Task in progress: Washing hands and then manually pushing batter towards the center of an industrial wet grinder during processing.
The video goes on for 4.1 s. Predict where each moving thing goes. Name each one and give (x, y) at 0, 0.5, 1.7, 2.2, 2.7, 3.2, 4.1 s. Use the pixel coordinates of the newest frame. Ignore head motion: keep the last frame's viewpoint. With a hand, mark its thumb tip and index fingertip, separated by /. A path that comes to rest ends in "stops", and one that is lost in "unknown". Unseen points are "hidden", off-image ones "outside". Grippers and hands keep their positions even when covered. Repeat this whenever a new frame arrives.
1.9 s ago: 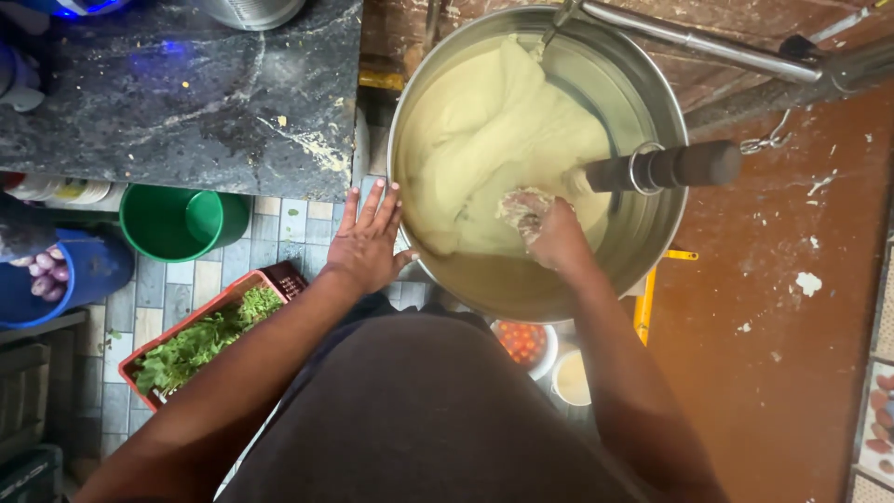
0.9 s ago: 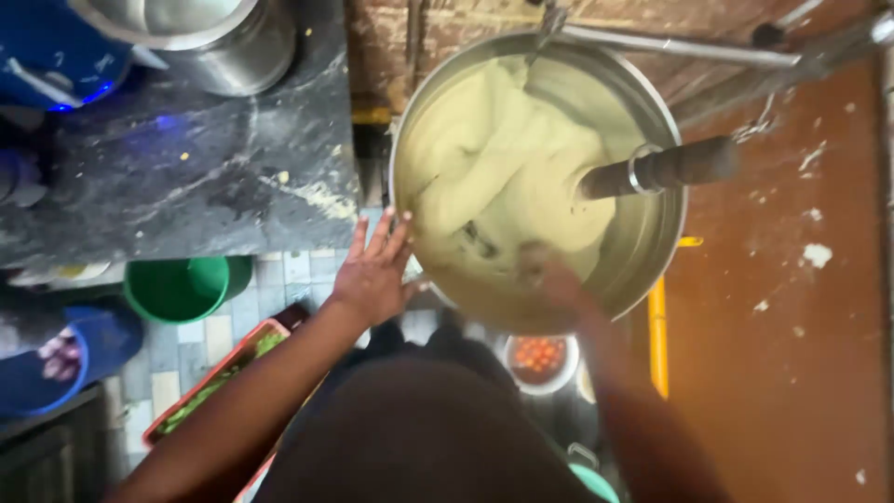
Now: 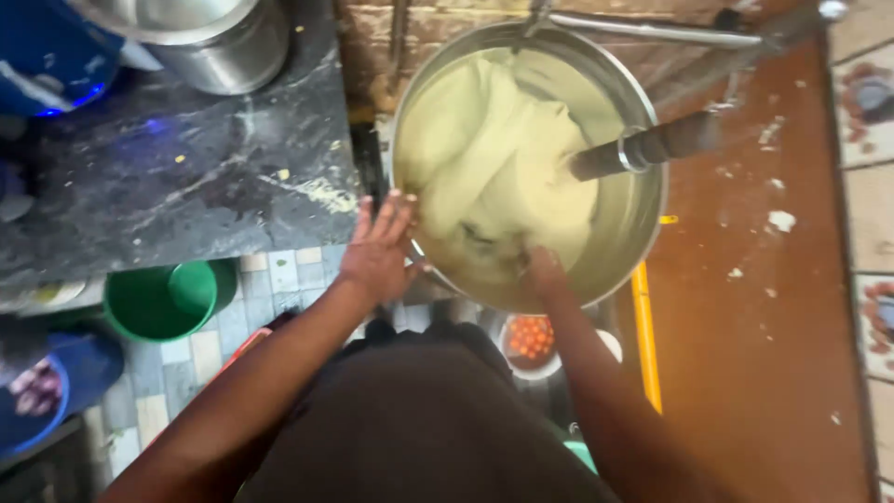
thick pale yellow batter: (503, 162) (499, 171) (479, 168) (483, 161) (482, 167) (480, 172) (472, 169)
left hand: (426, 274)/(412, 225) (429, 271)/(408, 225) (423, 270)/(394, 235) (423, 259)/(392, 229) (424, 258)/(399, 229) (432, 260)/(407, 232) (431, 266)/(411, 237)
right hand: (518, 268)/(520, 252) (531, 277)/(529, 271) (537, 200)/(538, 182) (553, 169)/(579, 152) (535, 180)/(577, 158) (537, 195)/(537, 189) (521, 196)/(509, 197)

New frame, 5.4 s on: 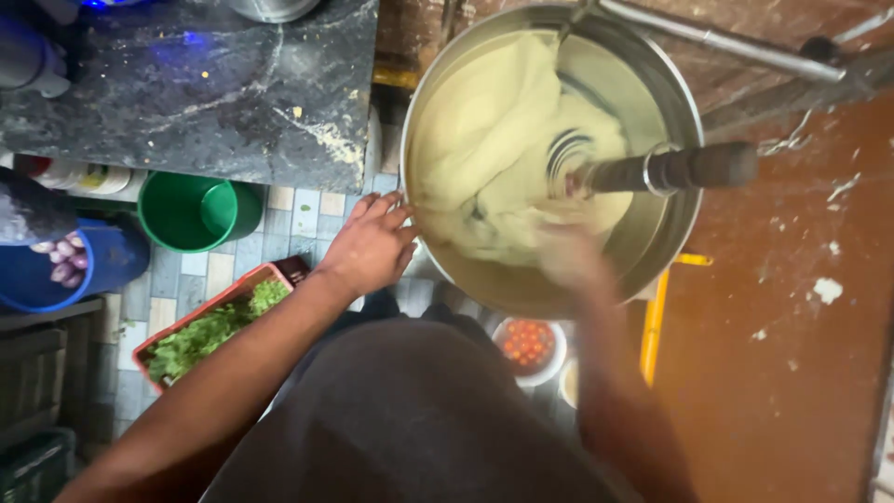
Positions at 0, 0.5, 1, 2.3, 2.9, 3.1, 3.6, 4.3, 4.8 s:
thick pale yellow batter: (511, 151) (518, 118) (561, 125) (543, 154) (566, 155) (562, 149) stops
left hand: (408, 251)/(415, 231) (436, 223)/(429, 211) (430, 210)/(439, 195) (437, 215)/(440, 190) (341, 222)/(344, 216) (297, 253)/(304, 241) (256, 292)/(252, 284) (433, 252)/(438, 223) (422, 236)/(412, 232)
right hand: (547, 230)/(540, 216) (545, 216)/(554, 213) (525, 240)/(529, 227) (563, 244)/(574, 224) (572, 276)/(578, 260) (564, 266)/(567, 256) (569, 269)/(576, 258) (568, 270)/(568, 257) (601, 268)/(600, 257)

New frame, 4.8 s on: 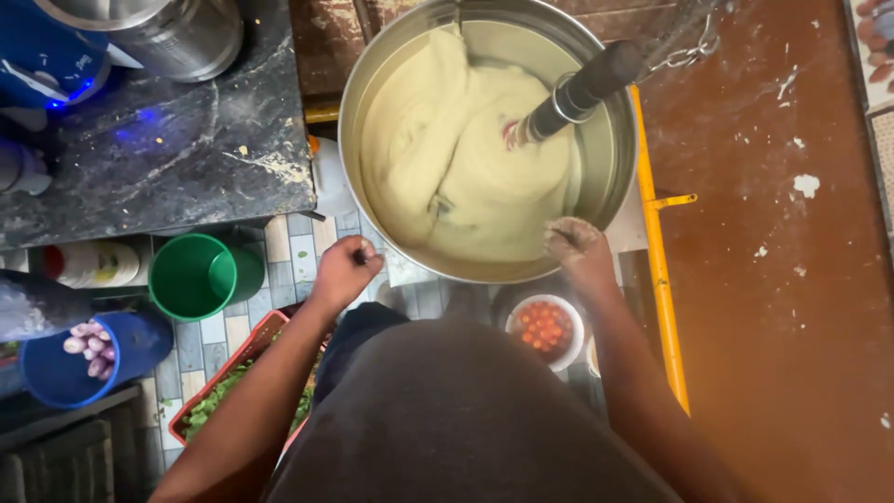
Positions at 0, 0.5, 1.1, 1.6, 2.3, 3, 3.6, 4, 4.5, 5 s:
left hand: (377, 260)/(368, 259) (434, 265)/(431, 214) (358, 345)/(364, 333) (397, 352)/(389, 331) (384, 351)/(379, 323) (305, 354)/(301, 349) (354, 292)/(348, 281) (394, 281)/(395, 238) (397, 294)/(391, 243) (400, 285)/(394, 240)
right hand: (550, 238)/(548, 228) (548, 240)/(546, 233) (636, 411)/(616, 409) unknown

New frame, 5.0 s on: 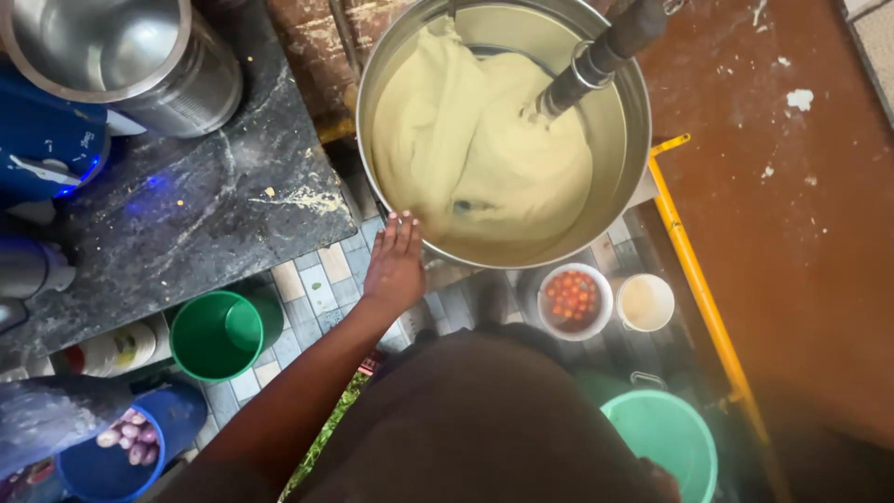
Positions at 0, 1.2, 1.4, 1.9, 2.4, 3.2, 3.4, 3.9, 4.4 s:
thick pale yellow batter: (481, 137) (481, 137) (484, 143) (491, 151) (492, 151) (486, 160) (611, 161) stops
left hand: (419, 262)/(413, 219) (391, 249)/(395, 214) (396, 259)/(404, 223) (401, 269)/(412, 229) (403, 269)/(414, 224) (409, 276)/(417, 231) (424, 284)/(431, 242) (497, 280)/(520, 233) (484, 237)/(494, 187)
right hand: (634, 475)/(632, 473) (581, 257)/(587, 241) (524, 241)/(529, 227) (524, 245)/(528, 237) (526, 249)/(535, 244) (528, 234)/(528, 231) (554, 230)/(548, 231) (694, 396)/(680, 382) outside/(741, 484)

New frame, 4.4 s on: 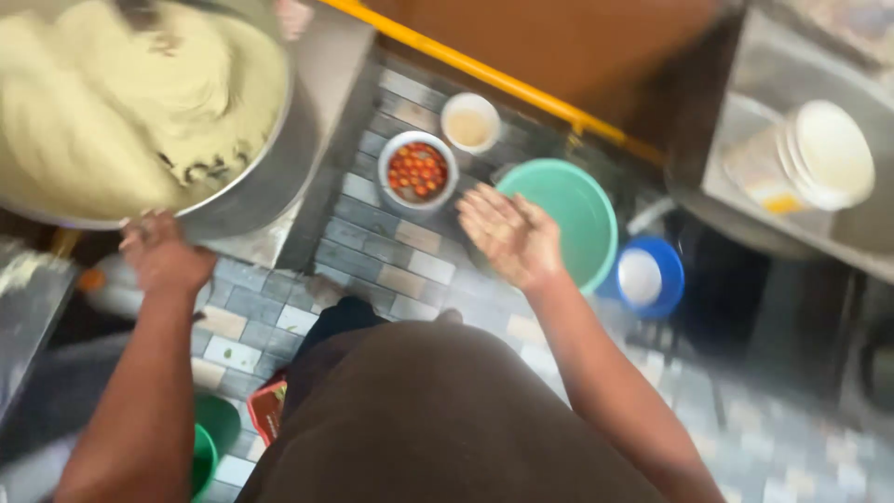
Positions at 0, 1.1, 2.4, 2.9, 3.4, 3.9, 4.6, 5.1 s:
thick pale yellow batter: (126, 105) (126, 105) (91, 156) (64, 177) (80, 166) (94, 181) (96, 182) outside
left hand: (213, 248)/(168, 210) (200, 299)/(161, 264) (181, 304)/(135, 278) (166, 301)/(135, 271) (155, 320)/(125, 290) (159, 309)/(141, 282) (162, 308)/(138, 278) (161, 302)/(136, 273)
right hand: (518, 192)/(479, 186) (202, 162)/(186, 149) (243, 240)/(242, 241) (228, 249)/(235, 255) (228, 258)/(240, 258) (234, 262)/(243, 265) (207, 180)/(200, 175) (87, 137)/(80, 148)

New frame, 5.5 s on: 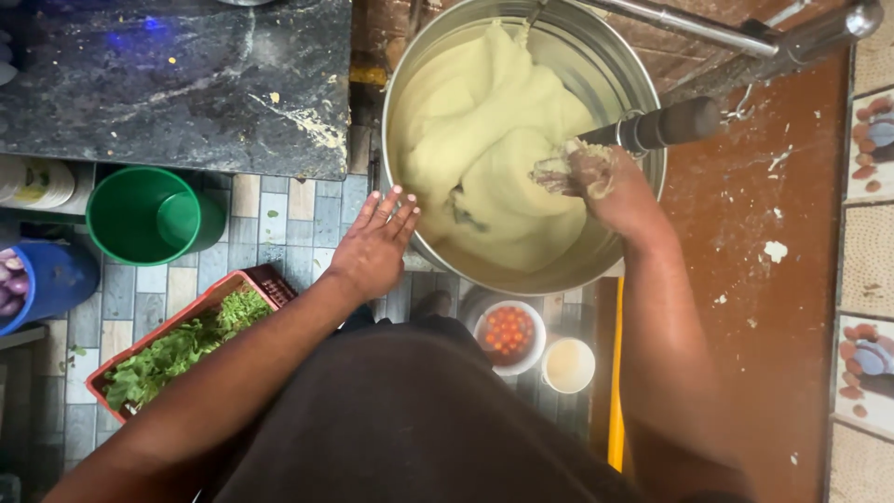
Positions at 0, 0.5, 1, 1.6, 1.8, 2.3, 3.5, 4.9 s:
thick pale yellow batter: (494, 145) (492, 144) (494, 126) (523, 160) (518, 139) (542, 130) (538, 150) (538, 150)
left hand: (395, 254)/(413, 207) (403, 255)/(414, 202) (399, 246)/(415, 195) (403, 242)/(422, 202) (399, 239)/(417, 201) (407, 255)/(425, 207) (410, 240)/(430, 194) (404, 210)/(415, 172)
right hand: (573, 156)/(547, 162) (560, 173)/(587, 162) (528, 203)/(528, 200) (539, 207)/(541, 204) (536, 224)/(541, 219) (523, 251)/(525, 228) (557, 270)/(552, 253) (581, 273)/(575, 264)

